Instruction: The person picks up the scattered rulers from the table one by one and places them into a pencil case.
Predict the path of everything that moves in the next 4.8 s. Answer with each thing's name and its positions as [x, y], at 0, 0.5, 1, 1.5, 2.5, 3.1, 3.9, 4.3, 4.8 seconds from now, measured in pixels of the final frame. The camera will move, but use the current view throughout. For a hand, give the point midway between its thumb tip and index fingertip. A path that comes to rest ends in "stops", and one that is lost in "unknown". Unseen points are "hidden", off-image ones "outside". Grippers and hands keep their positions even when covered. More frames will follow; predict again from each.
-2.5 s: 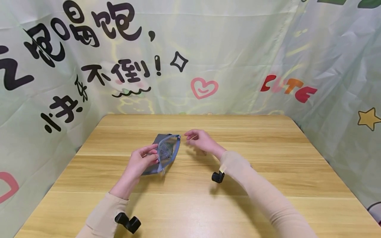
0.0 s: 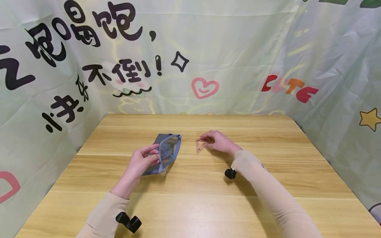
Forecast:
clear orange triangle ruler: [201, 145] [201, 145] [200, 145] [199, 145] [201, 146] [199, 146] [189, 146] [184, 146] [180, 147]
right hand: [206, 142] [205, 143] [207, 143] [206, 143] [207, 143] [206, 143] [196, 143] [191, 143] [188, 144]

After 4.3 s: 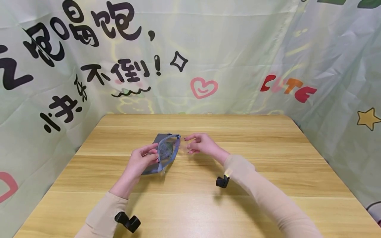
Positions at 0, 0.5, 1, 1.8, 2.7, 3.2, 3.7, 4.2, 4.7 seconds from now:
clear orange triangle ruler: [183, 146] [180, 146] [177, 147] [173, 147] [169, 148] stops
right hand: [190, 143] [187, 144] [184, 144] [180, 144] [177, 144] stops

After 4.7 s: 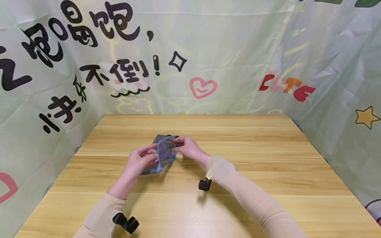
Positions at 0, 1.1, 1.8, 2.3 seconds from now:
left hand: [160, 151] [167, 149] [172, 153] [174, 156]
right hand: [175, 146] [186, 142] [198, 140] [203, 142]

